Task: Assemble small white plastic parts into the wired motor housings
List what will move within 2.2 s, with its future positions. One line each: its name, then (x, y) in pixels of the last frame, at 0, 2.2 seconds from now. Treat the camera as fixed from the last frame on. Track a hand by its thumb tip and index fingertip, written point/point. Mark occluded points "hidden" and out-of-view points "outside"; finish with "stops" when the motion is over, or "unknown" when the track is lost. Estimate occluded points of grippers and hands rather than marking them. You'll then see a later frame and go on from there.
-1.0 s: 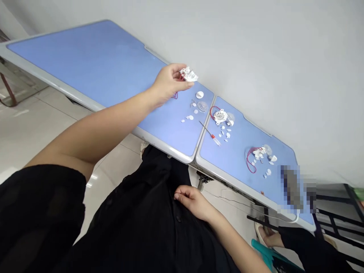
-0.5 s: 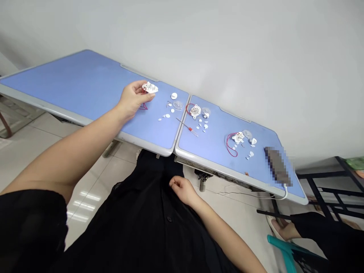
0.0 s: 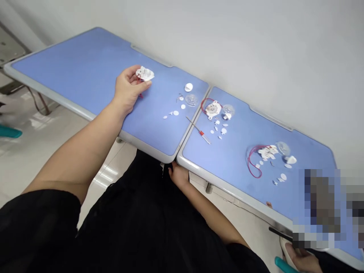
white motor housing with red wires: (144, 74) (153, 107)
left hand: (154, 83)/(141, 68) (163, 103)/(149, 81)

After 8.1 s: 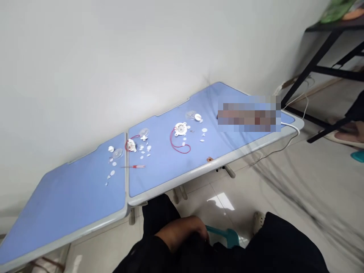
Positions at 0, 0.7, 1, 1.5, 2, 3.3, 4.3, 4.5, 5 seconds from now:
white motor housing with red wires: hidden (66, 256) (83, 239) (83, 230) (84, 226) (89, 179) (94, 180) stops

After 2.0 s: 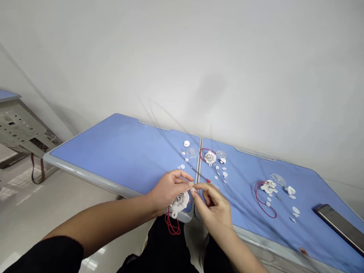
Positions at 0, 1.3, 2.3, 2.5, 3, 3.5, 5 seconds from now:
white motor housing with red wires: (179, 202) (175, 154) (180, 158) (180, 159) (181, 160) (183, 162) (184, 164)
left hand: (199, 184)/(192, 182) (180, 162)/(179, 151) (183, 167)/(184, 154) (183, 167)/(184, 154) (184, 169)/(186, 156) (184, 171)/(189, 158) (187, 170)/(188, 159)
right hand: (195, 192)/(191, 191) (191, 159)/(189, 161) (194, 161)/(191, 163) (195, 160)/(194, 164) (193, 160)/(194, 161) (193, 160)/(188, 161) (196, 163)/(188, 163)

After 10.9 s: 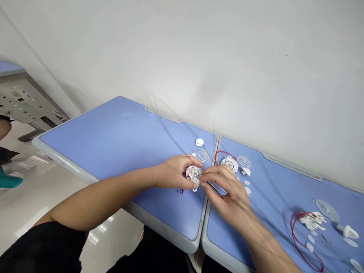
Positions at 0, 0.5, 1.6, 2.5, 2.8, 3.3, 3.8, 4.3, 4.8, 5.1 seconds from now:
tiny white plastic gear: (200, 180) (199, 180) (208, 178) (202, 179) stops
right hand: (206, 181)/(200, 183) (204, 182)/(199, 183) (209, 178)/(207, 180) (208, 180)/(202, 183) (209, 180)/(202, 183) (209, 180)/(203, 183) (209, 180)/(202, 184) (207, 182)/(200, 184) (207, 183)/(199, 185) (205, 181)/(198, 180)

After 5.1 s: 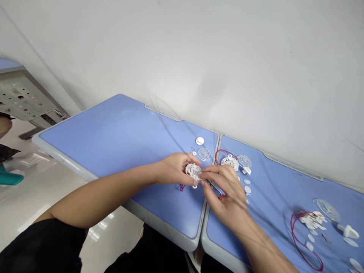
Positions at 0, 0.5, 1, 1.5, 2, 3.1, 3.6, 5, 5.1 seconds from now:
white motor housing with red wires: (193, 173) (193, 173) (193, 174) (186, 155) (187, 161) (191, 167) (187, 157) (193, 171) (193, 171)
tiny white plastic gear: (200, 178) (199, 180) (201, 179) (194, 186) (192, 186) (192, 186) hidden (203, 176) (204, 177)
larger white plastic gear: hidden hidden hidden (191, 173) (191, 173) (204, 180) (183, 190) stops
left hand: (199, 187)/(203, 167) (198, 188)/(203, 169) (199, 191)/(204, 173) (189, 165)/(193, 147) (188, 176)/(196, 155) (193, 183)/(198, 161) (190, 171)/(193, 152) (196, 186)/(200, 164) (196, 186)/(201, 164)
right hand: (205, 180)/(198, 179) (203, 180)/(197, 178) (204, 179)/(200, 178) (197, 186)/(193, 187) (199, 181)/(196, 181) (207, 182)/(205, 180) (187, 191)/(184, 191) (205, 177)/(203, 175) (206, 177)/(203, 177)

